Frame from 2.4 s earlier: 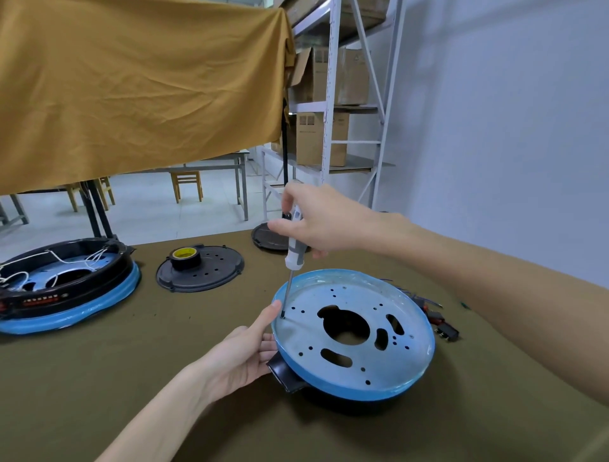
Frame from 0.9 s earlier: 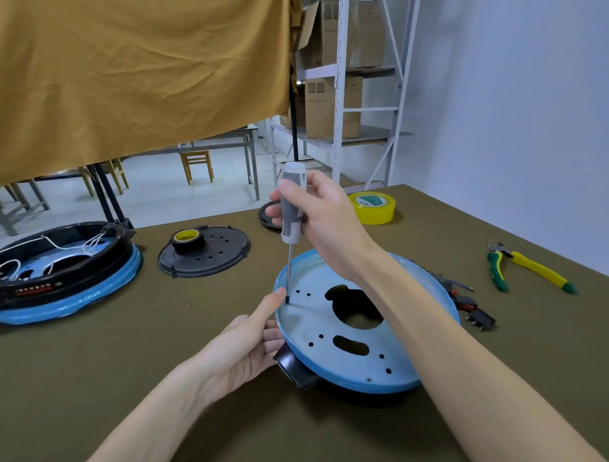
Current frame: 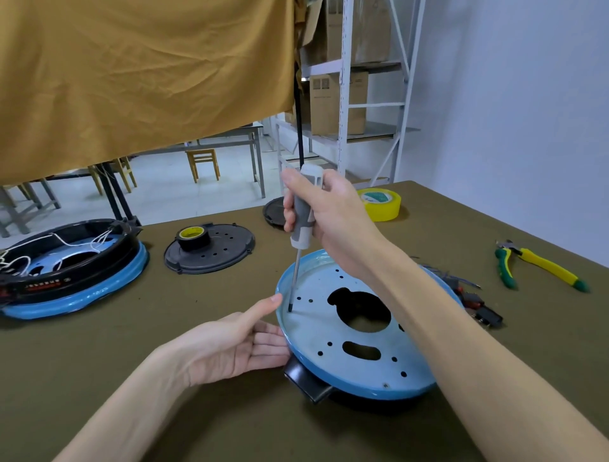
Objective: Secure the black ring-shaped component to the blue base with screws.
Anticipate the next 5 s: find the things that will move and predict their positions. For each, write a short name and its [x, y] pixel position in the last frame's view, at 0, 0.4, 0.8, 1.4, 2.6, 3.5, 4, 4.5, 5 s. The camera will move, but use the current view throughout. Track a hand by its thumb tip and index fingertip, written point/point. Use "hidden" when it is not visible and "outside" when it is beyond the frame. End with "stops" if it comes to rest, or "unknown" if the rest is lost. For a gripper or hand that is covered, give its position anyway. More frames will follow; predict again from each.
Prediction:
grey and white screwdriver: [302, 236] [287, 236] [285, 238] [287, 236] [285, 238] [291, 236] stops
right hand: [286, 172]/[294, 186] [275, 175]/[280, 185] [275, 176]/[277, 184] [282, 175]/[274, 187] [280, 175]/[269, 188] [293, 167]/[265, 183] [291, 172]/[264, 182] [291, 172]/[269, 179] [275, 177]/[278, 183]

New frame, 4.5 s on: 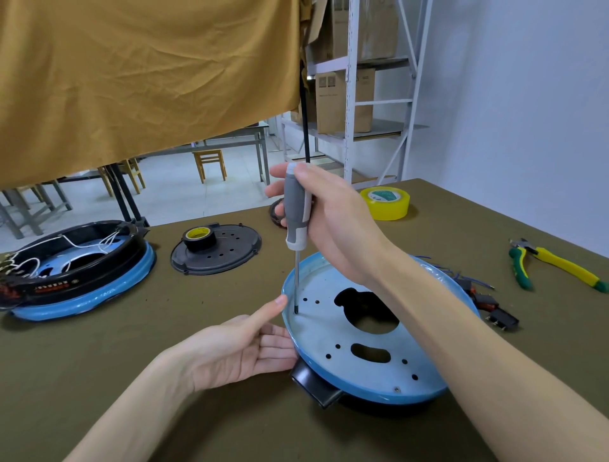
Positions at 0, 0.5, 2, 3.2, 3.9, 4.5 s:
grey and white screwdriver: [297, 236] [299, 237] [309, 237] [514, 284] [564, 316] [564, 316]
blue round base with black ring: [377, 327] [379, 327] [378, 329] [347, 275] [386, 335] [372, 336]
left hand: [289, 299]/[303, 340] [288, 298]/[303, 340] [291, 299]/[304, 337] [305, 232]/[282, 213] [440, 402]/[433, 353] [345, 331]/[347, 354]
right hand: [297, 170]/[275, 178] [281, 176]/[284, 181] [299, 181]/[306, 195] [518, 284]/[528, 266] [430, 287]/[422, 298] [447, 274]/[445, 268]

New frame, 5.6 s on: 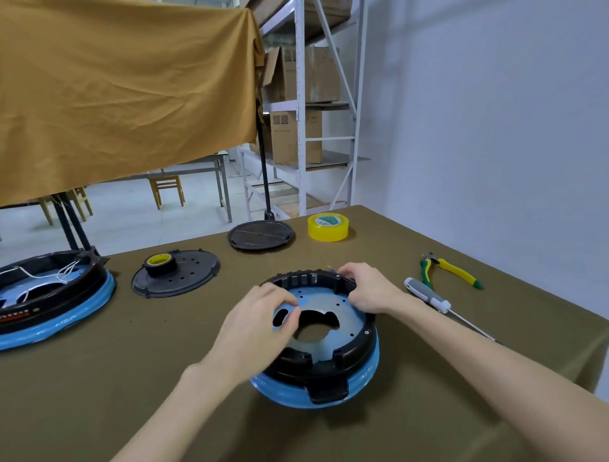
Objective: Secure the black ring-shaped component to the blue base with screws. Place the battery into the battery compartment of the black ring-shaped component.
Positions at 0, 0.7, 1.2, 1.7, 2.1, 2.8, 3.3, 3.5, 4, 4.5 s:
blue round base with black ring: [314, 336] [309, 335] [319, 349] [324, 350] [321, 348] [317, 346] [311, 347] [310, 345] [311, 344] [312, 338]
small black socket component: hidden hidden hidden hidden hidden hidden hidden hidden [377, 287] [355, 274]
left hand: [300, 305]/[300, 308] [317, 318]/[319, 300] [329, 331]/[336, 310] [330, 333]/[336, 309] [366, 351]/[355, 311] [361, 345]/[347, 306] [290, 308]/[294, 296] [284, 308]/[292, 297] [283, 306]/[293, 299] [273, 278]/[284, 275]
right hand: [354, 297]/[340, 280] [346, 282]/[348, 292] [351, 291]/[348, 295] [357, 289]/[351, 289] [359, 301]/[370, 298] [368, 297]/[376, 298] [357, 281]/[362, 276] [346, 285]/[357, 290] [378, 279]/[376, 282] [362, 272]/[356, 269]

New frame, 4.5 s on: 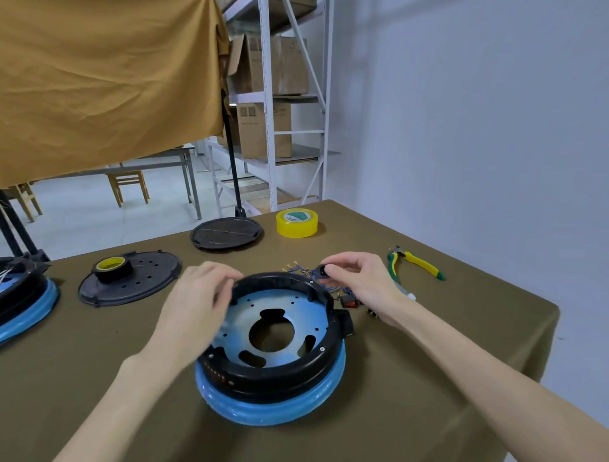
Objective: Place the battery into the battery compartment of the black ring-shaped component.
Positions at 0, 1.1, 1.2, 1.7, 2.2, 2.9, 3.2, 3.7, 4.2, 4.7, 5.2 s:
blue round base with black ring: [271, 345] [237, 316] stops
small black socket component: [322, 271] [282, 324] [280, 323] [277, 326] [283, 320] [255, 304] [259, 303] [269, 302] [268, 304] [269, 298] [264, 306]
short thin wire with metal terminal: hidden hidden hidden hidden hidden hidden hidden [331, 298] [332, 296] [292, 281] [278, 295]
left hand: [234, 280]/[246, 277] [275, 335]/[272, 313] [270, 322]/[274, 315] [264, 319]/[270, 326] [271, 334]/[276, 316] [257, 314]/[253, 310] [259, 308]/[255, 306] [271, 305]/[267, 297] [272, 308]/[269, 297] [268, 308]/[265, 290] [260, 309]/[270, 294]
right hand: [328, 269]/[322, 267] [285, 322]/[283, 313] [282, 323]/[284, 314] [282, 334]/[274, 314] [285, 328]/[280, 311] [349, 302]/[344, 292] [356, 295]/[349, 288] [338, 296]/[334, 297] [341, 293]/[339, 301] [296, 280]/[291, 276] [284, 295]/[278, 291]

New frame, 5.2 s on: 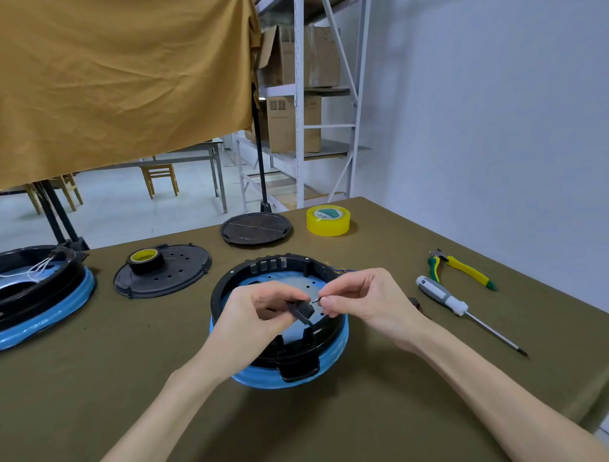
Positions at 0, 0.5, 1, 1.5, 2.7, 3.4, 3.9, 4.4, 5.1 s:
small black socket component: [301, 311] [300, 302] [294, 300] [291, 302] [282, 296] [293, 308] [293, 307] [298, 302] [299, 299]
short thin wire with metal terminal: [317, 300] [316, 295] [311, 292] [308, 297] [300, 294] [309, 306] hidden hidden hidden
left hand: [296, 313]/[308, 298] [289, 297]/[308, 282] [289, 292]/[310, 285] [290, 292]/[309, 288] [284, 296]/[307, 284] [282, 303]/[313, 305] [279, 305]/[310, 306] [285, 299]/[310, 296] [287, 294]/[305, 289]
right hand: [322, 300]/[317, 295] [323, 297]/[316, 291] [317, 293]/[314, 287] [315, 299]/[311, 293] [305, 294]/[309, 288] [312, 307]/[336, 288] [308, 314]/[329, 303] [314, 307]/[311, 304] [325, 297]/[317, 289]

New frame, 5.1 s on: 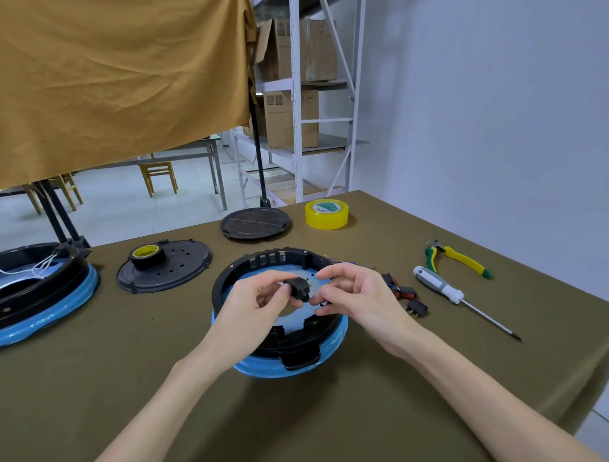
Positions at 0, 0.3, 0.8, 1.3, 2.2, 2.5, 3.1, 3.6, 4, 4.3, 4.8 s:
small black socket component: [298, 289] [299, 301] [298, 312] [295, 322] [295, 328] [293, 326] [294, 328] [290, 320] [289, 320] [297, 316] [296, 318]
left hand: [286, 284]/[304, 279] [294, 300]/[296, 292] [287, 312]/[292, 307] [288, 326]/[310, 314] [287, 337]/[282, 325] [286, 337]/[284, 319] [279, 350]/[286, 316] [283, 336]/[282, 321] [286, 332]/[286, 320] [284, 322]/[287, 320] [283, 322]/[288, 320]
right hand: [323, 287]/[315, 279] [309, 303]/[304, 296] [313, 309]/[302, 304] [310, 320]/[303, 298] [311, 329]/[298, 328] [308, 327]/[296, 322] [306, 322]/[300, 317] [303, 316]/[299, 311] [305, 315]/[302, 311] [312, 319]/[304, 307] [319, 312]/[310, 311]

